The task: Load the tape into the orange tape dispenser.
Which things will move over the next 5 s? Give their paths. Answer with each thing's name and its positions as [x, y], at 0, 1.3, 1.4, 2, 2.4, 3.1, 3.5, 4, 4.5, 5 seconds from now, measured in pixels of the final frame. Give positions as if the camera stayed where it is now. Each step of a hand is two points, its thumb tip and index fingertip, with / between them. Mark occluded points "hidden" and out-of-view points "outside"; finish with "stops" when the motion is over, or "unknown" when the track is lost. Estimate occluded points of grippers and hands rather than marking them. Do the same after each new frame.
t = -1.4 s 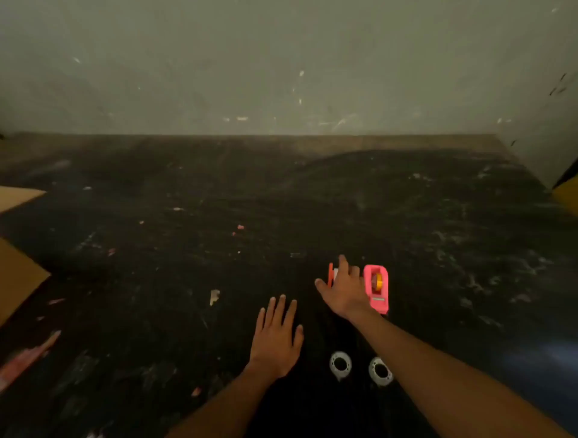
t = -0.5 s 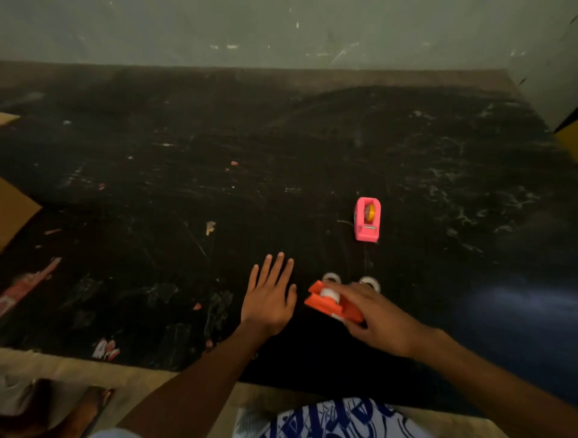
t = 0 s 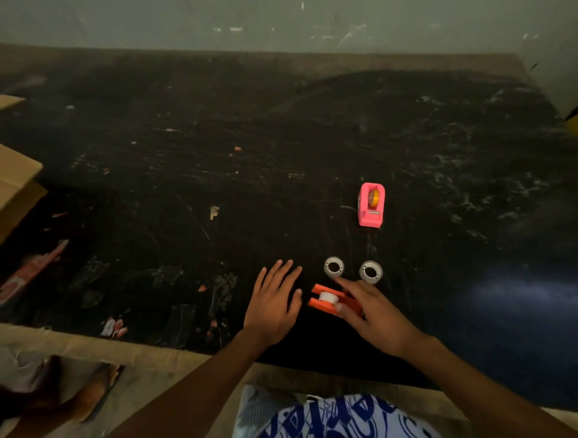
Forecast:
orange tape dispenser body: [334, 302] [331, 308] [337, 307] [332, 303] [344, 300] [367, 287] [369, 283] [358, 282] [355, 284] [356, 288]
orange dispenser side cover: [326, 307] [318, 307] [311, 304] [299, 288] [288, 272] stops
white empty tape core: [329, 297] [325, 294] [330, 292] [326, 287] [326, 286] [333, 304] stops
clear tape roll: [334, 266] [334, 266] [334, 266] [334, 266] [334, 266] [334, 266] [340, 266] [343, 271] [344, 273] [346, 277]
left hand: [298, 288]/[298, 265] [323, 305]/[313, 268] [315, 302]/[306, 266] [321, 294]/[319, 257] [327, 292]/[330, 267] [341, 275]/[336, 249] [339, 276]/[345, 248] [341, 278]/[353, 246] [341, 279]/[354, 246] [340, 285]/[354, 253]
right hand: [336, 302]/[332, 272] [335, 306]/[322, 269] [339, 306]/[326, 267] [332, 307]/[327, 263] [347, 306]/[343, 270] [368, 294]/[370, 252] [369, 291]/[371, 247] [360, 289]/[357, 247] [357, 291]/[357, 250] [355, 294]/[354, 255]

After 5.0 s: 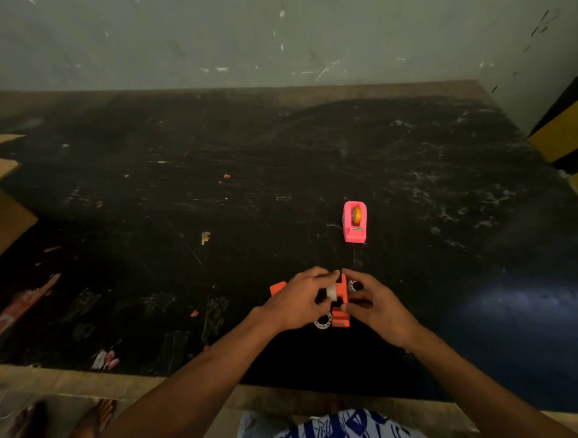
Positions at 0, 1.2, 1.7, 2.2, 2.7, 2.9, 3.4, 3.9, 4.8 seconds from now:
orange tape dispenser body: [342, 302] [335, 298] [329, 297] [326, 300] [330, 299] [331, 297] [319, 283] [303, 283] [292, 282]
orange dispenser side cover: [277, 289] [286, 304] [306, 292] [314, 296] [317, 294] [317, 292] [310, 287] [297, 286] [289, 284]
clear tape roll: [332, 292] [330, 281] [324, 284] [325, 285] [327, 285] [328, 283] [313, 273] [300, 273] hidden
left hand: [328, 301]/[339, 268] [291, 307]/[290, 272] [312, 298]/[310, 261] [319, 303]/[318, 268] [318, 301]/[321, 267] [321, 299]/[321, 266] [305, 287]/[309, 251] [299, 285]/[297, 262] [297, 284]/[297, 263]
right hand: [342, 308]/[339, 270] [338, 297]/[332, 263] [331, 301]/[324, 264] [333, 303]/[325, 268] [335, 302]/[326, 267] [333, 298]/[324, 264] [321, 299]/[312, 253] [304, 280]/[300, 255] [298, 280]/[289, 273]

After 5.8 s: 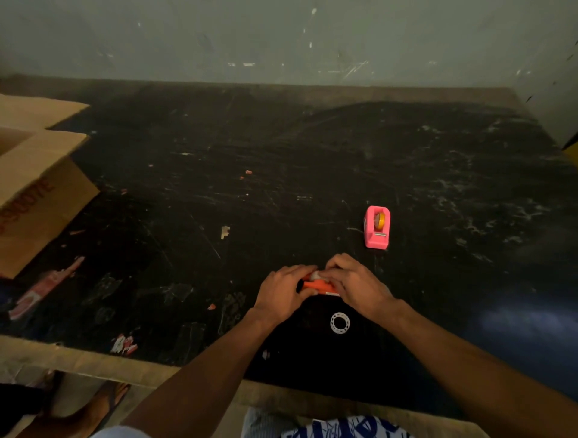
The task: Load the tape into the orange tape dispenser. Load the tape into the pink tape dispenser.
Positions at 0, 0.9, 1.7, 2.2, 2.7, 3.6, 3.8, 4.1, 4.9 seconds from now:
orange tape dispenser body: [320, 285] [324, 284] [320, 282] [340, 228] [339, 215] [340, 221] stops
orange dispenser side cover: [318, 287] [320, 289] [315, 287] [336, 226] [334, 214] [334, 220] stops
pink tape dispenser: [377, 228] [377, 228] [377, 228] [377, 228] [377, 228] [369, 213] [334, 253] [331, 278] [325, 279]
clear tape roll: [317, 275] [316, 276] [317, 276] [346, 218] [341, 209] [341, 214] stops
yellow tape roll: [380, 220] [380, 220] [380, 220] [380, 220] [380, 220] [378, 211] [336, 245] [329, 271] [337, 265]
left hand: [315, 288]/[316, 263] [311, 288]/[311, 264] [292, 295]/[298, 253] [286, 274]/[277, 252] [287, 274]/[278, 252] [286, 274]/[278, 253] [286, 275]/[278, 253] [287, 276]/[280, 254] [321, 281]/[318, 255]
right hand: [327, 284]/[318, 275] [352, 288]/[344, 277] [323, 292]/[318, 253] [329, 228]/[349, 219] [328, 222]/[350, 210] [360, 226]/[386, 200] [339, 271]/[335, 230] [337, 293]/[323, 257] [329, 277]/[319, 265]

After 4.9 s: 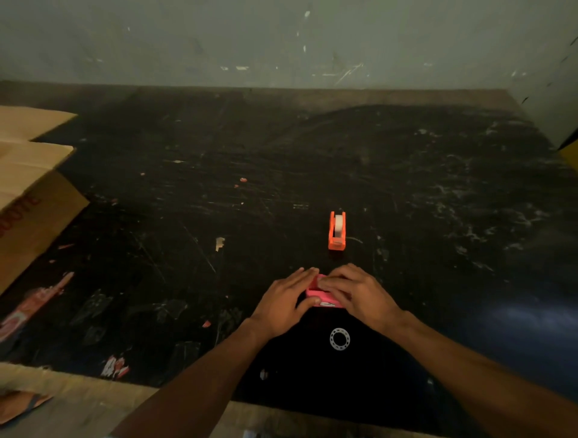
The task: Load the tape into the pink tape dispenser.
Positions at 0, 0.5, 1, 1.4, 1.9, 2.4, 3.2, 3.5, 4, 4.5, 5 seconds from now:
clear tape roll: [390, 318] [390, 318] [390, 318] [390, 318] [385, 307] [379, 296] [355, 285] [352, 289] [338, 285] [330, 283] [328, 285]
yellow tape roll: [336, 280] [342, 276] [349, 276] [389, 274] [394, 275] stops
translucent tape spindle: hidden [332, 276] [340, 276] [336, 277] [336, 280] [339, 283] [349, 286] [349, 291] [337, 287] [329, 286] hidden
left hand: [319, 295]/[316, 267] [330, 284]/[332, 259] [339, 283]/[342, 265] [336, 283]/[335, 264] [336, 288]/[338, 267] [339, 290]/[340, 272] [352, 295]/[352, 279] [343, 298]/[347, 284] [329, 289]/[334, 274] [320, 290]/[326, 278] [316, 289]/[322, 281]
right hand: [328, 292]/[317, 279] [338, 276]/[336, 262] [348, 274]/[344, 263] [390, 286]/[376, 270] [366, 302]/[376, 297] [374, 305]/[373, 281] [354, 284]/[350, 271] [349, 292]/[346, 275] [338, 288]/[332, 273] [332, 291]/[329, 282] [333, 294]/[324, 281]

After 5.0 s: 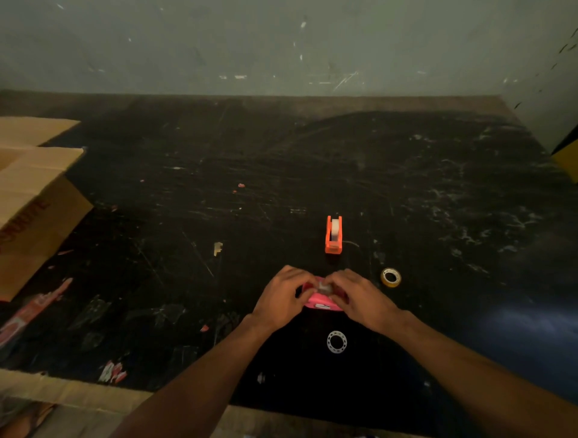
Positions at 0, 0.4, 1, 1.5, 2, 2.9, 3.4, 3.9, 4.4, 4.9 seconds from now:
pink tape dispenser: [322, 296] [322, 295] [325, 296] [328, 295] [328, 295] [323, 283] [372, 234] stops
white empty tape core: [336, 342] [336, 342] [336, 342] [336, 342] [336, 342] [336, 342] [336, 342] [336, 342] [336, 342] [305, 291]
clear tape roll: [324, 288] [323, 288] [324, 288] [325, 288] [326, 289] [327, 279] [376, 227] stops
yellow tape roll: [390, 277] [390, 277] [390, 277] [390, 277] [390, 277] [390, 277] [390, 277] [390, 277] [390, 277] [357, 281]
left hand: [313, 292]/[318, 284] [311, 291]/[317, 284] [312, 290]/[320, 280] [310, 292]/[321, 280] [310, 292]/[322, 281] [289, 289]/[282, 266] [292, 289]/[285, 266] [292, 289]/[286, 267] [344, 341]/[340, 303] [311, 299]/[314, 277]
right hand: [330, 297]/[321, 284] [334, 299]/[323, 277] [336, 295]/[327, 287] [366, 304]/[350, 293] [357, 302]/[347, 291] [321, 297]/[321, 261] [359, 236]/[388, 225] [375, 231]/[403, 231] [379, 290]/[397, 256] [350, 289]/[353, 269]

